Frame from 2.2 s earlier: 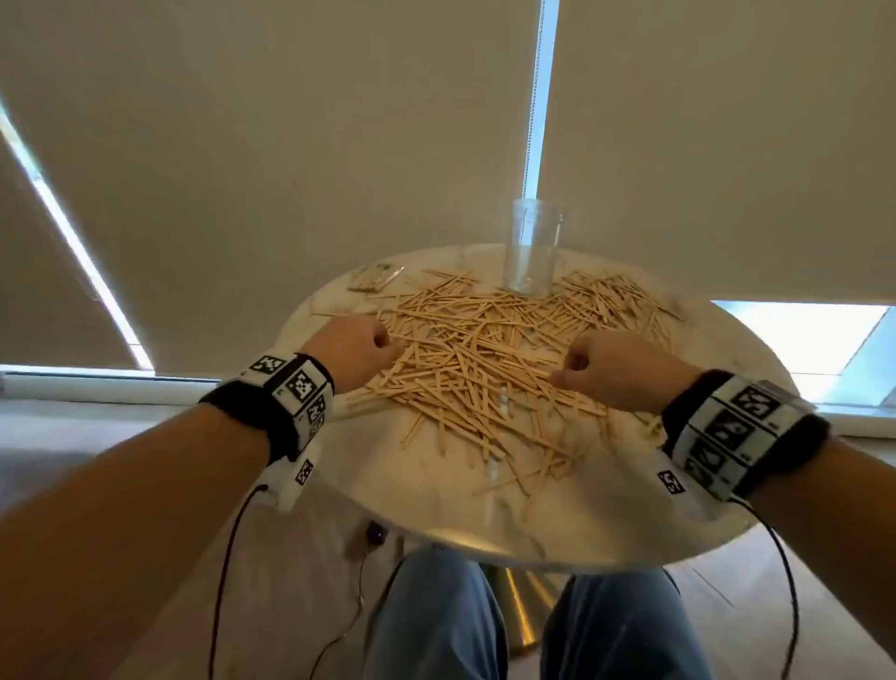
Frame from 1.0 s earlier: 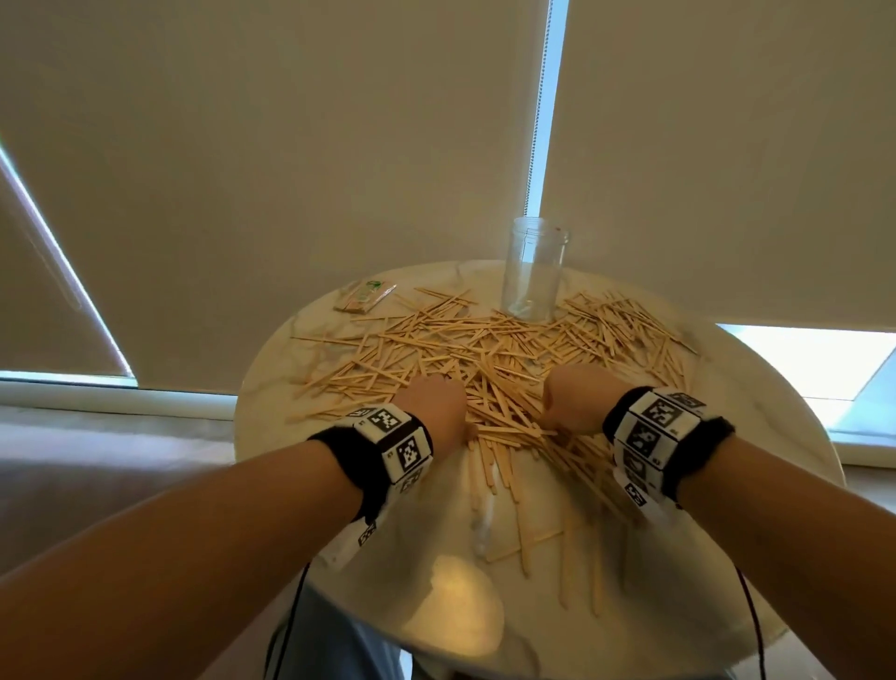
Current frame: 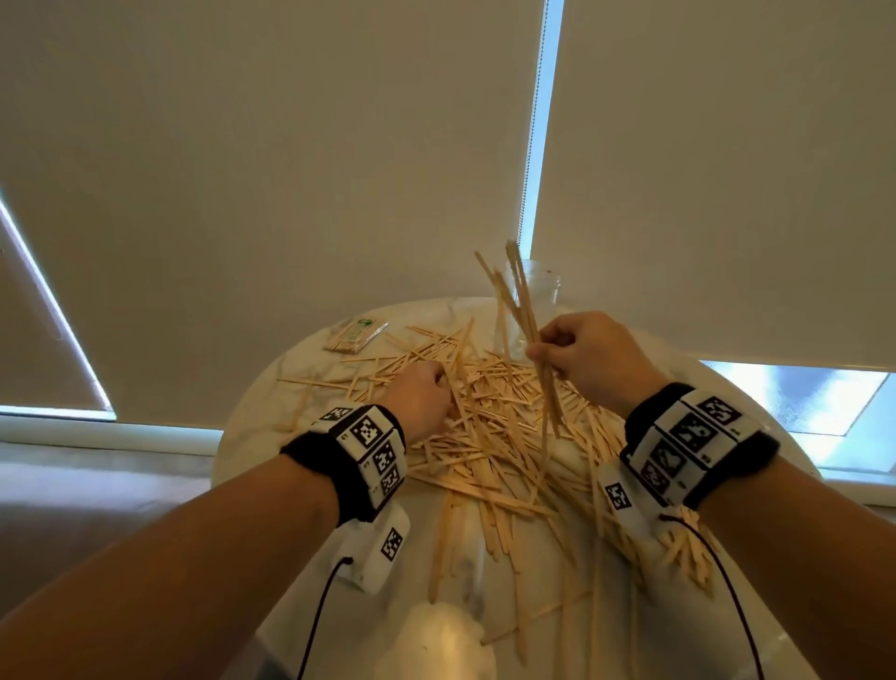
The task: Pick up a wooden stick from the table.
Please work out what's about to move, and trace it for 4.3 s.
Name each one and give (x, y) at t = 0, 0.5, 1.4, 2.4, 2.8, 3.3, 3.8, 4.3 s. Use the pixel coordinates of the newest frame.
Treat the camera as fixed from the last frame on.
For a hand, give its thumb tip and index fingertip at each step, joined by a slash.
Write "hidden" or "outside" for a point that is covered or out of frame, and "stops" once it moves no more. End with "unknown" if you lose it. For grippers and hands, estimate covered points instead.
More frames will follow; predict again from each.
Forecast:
bundle of wooden sticks: (533, 338) (483, 355) (480, 362) (488, 394) (466, 356) (499, 386) (513, 394) (516, 396)
left hand: (446, 379)/(458, 391) (499, 340)/(503, 359) (482, 337)/(503, 343) (504, 338)/(511, 353) (474, 330)/(480, 340) (445, 288)/(450, 301) (510, 327)/(511, 374) (516, 353)/(492, 391)
right hand: (527, 344)/(531, 352) (488, 389)/(481, 392) (498, 347)/(492, 338) (513, 319)/(517, 328) (467, 443)/(468, 418) (508, 407)/(527, 438) (520, 403)/(545, 428) (500, 413)/(535, 414)

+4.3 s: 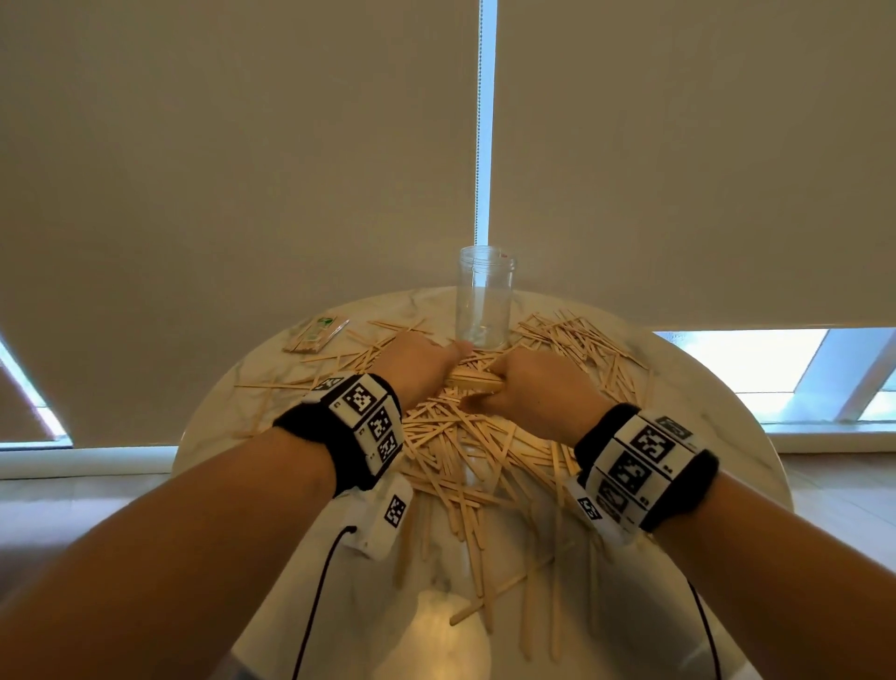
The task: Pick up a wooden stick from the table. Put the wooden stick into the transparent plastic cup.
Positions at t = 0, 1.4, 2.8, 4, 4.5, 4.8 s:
bundle of wooden sticks: (473, 380) (483, 306) stops
bundle of wooden sticks: hidden hidden hidden (478, 396) (446, 395) (435, 399)
left hand: (469, 338)/(447, 376) (500, 280)/(449, 245) (444, 466)/(426, 465) (483, 346)/(457, 395) (463, 363)/(468, 385) (439, 371)/(451, 381)
right hand: (456, 398)/(491, 396) (473, 242)/(486, 241) (512, 478)/(552, 474) (496, 419)/(496, 422) (443, 418)/(447, 428) (448, 411)/(460, 428)

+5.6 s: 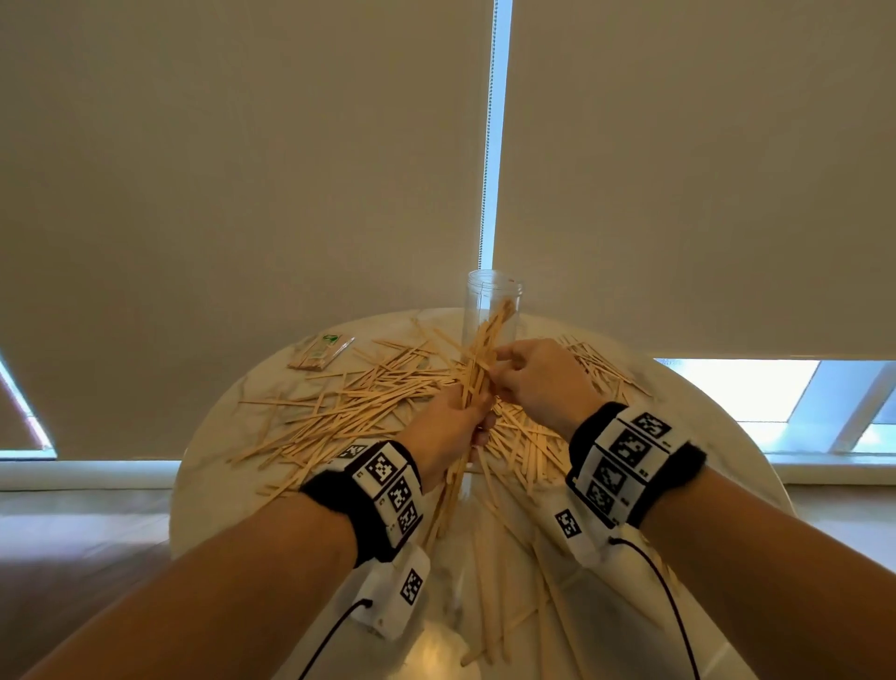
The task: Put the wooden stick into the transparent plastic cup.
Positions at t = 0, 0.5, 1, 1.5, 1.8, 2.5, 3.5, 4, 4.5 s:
bundle of wooden sticks: (469, 400) (469, 388) (491, 405) (476, 378) (514, 398) (446, 354) (494, 392) stops
left hand: (488, 390)/(494, 401) (478, 361)/(494, 383) (515, 393)/(518, 399) (486, 353)/(495, 365) (551, 371)/(539, 397) (456, 330)/(458, 340) (512, 323)/(504, 367) (480, 344)/(477, 368) (487, 350)/(487, 381)
right hand: (490, 368)/(488, 355) (484, 403)/(485, 408) (476, 335)/(474, 333) (495, 357)/(485, 362) (517, 285)/(504, 310) (466, 424)/(475, 417) (509, 417)/(522, 417) (511, 394)/(527, 394) (475, 403)/(514, 405)

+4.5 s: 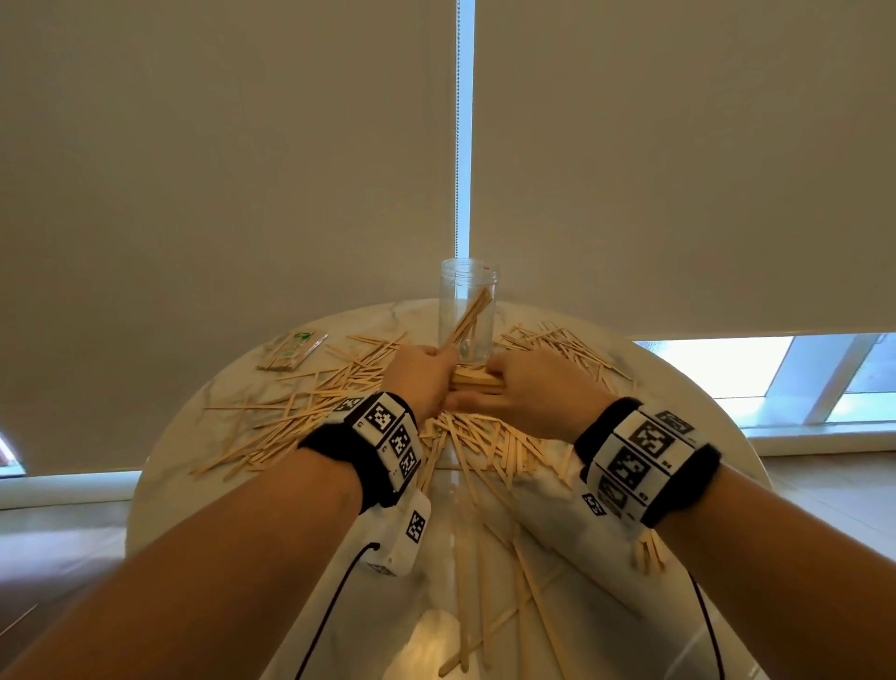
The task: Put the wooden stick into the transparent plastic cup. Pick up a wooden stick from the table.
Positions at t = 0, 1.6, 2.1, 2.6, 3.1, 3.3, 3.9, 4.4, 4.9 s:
bundle of wooden sticks: (473, 380) (483, 315) (471, 319) stops
bundle of wooden sticks: hidden hidden hidden hidden hidden (536, 519) (537, 526) (516, 510) (495, 417)
left hand: (460, 341)/(462, 374) (486, 298)/(439, 260) (464, 352)/(438, 371) (441, 476)/(413, 469) (420, 449)/(406, 451) (403, 434)/(399, 444) unknown
right hand: (448, 398)/(490, 397) (457, 266)/(464, 262) (477, 315)/(492, 329) (456, 562)/(526, 545) (494, 492)/(517, 499) (499, 493)/(523, 491) (487, 517)/(533, 516) (500, 501)/(524, 498) (489, 406)/(487, 411)

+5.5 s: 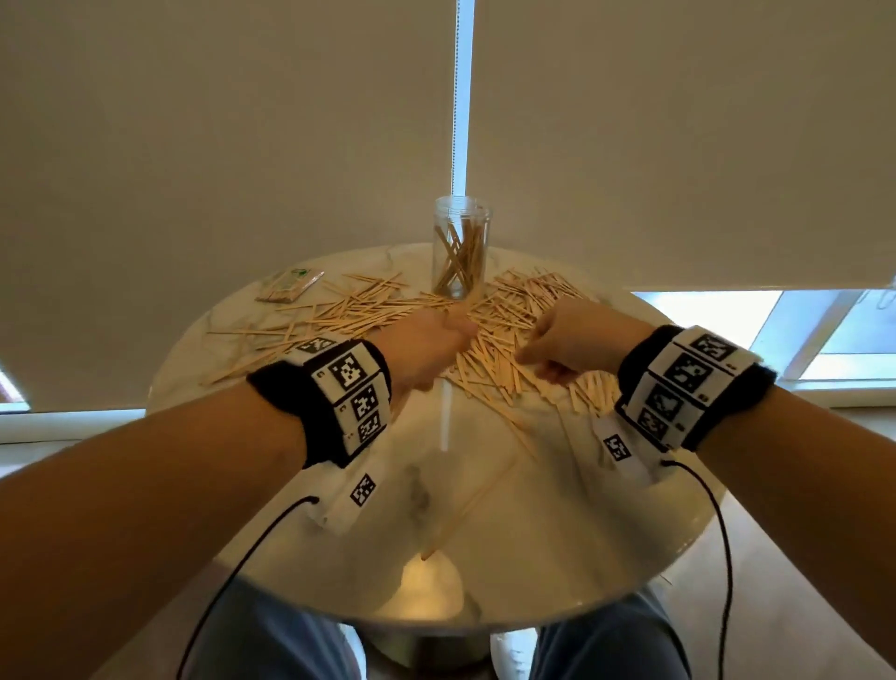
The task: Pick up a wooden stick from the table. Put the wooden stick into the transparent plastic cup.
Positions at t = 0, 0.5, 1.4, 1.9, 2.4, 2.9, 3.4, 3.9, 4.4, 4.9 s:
bundle of wooden sticks: (546, 367) (571, 414) (478, 340) (415, 301) (471, 339) (417, 304) (453, 305) (479, 321) (463, 244) (463, 192)
left hand: (477, 326)/(478, 336) (475, 460)/(455, 462) (506, 284)/(488, 344) (414, 266)/(433, 285) (506, 332)/(492, 360) (405, 245)/(416, 261) (393, 203)/(409, 230) (479, 278)/(471, 322) (445, 210)/(454, 243) (474, 239)/(421, 202)
right hand: (516, 353)/(535, 365) (552, 427)/(581, 432) (482, 348)/(474, 353) (426, 385)/(449, 390) (510, 215)/(496, 242) (429, 381)/(440, 367) (461, 329)/(483, 357) (480, 345)/(503, 350) (477, 222)/(500, 266) (468, 171)/(481, 176)

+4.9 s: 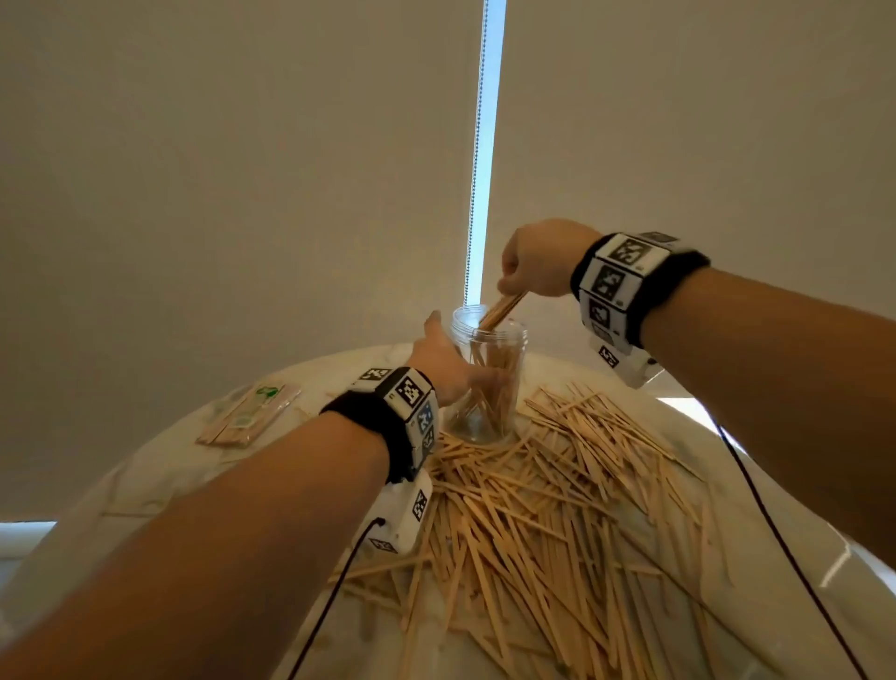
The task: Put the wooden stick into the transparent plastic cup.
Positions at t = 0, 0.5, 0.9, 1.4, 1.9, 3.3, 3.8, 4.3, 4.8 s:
bundle of wooden sticks: (497, 313) (496, 369) (498, 377) (487, 386) hidden hidden hidden hidden hidden
bundle of wooden sticks: hidden hidden hidden hidden hidden hidden (599, 518) (444, 523) (469, 571)
left hand: (510, 374)/(434, 313) (493, 379)/(453, 317) (503, 381)/(453, 320) (484, 397)/(426, 354) outside/(249, 613) (370, 637)/(362, 615) (416, 500)/(407, 537) (453, 466)/(468, 521) (529, 544)/(500, 603)
right hand: (501, 282)/(519, 287) (489, 330)/(507, 317) (489, 329)/(496, 322) (490, 315)/(509, 322) (539, 592)/(664, 658) (570, 612)/(575, 597) (583, 563)/(588, 583) (457, 604)/(440, 604) (530, 400)/(506, 395)

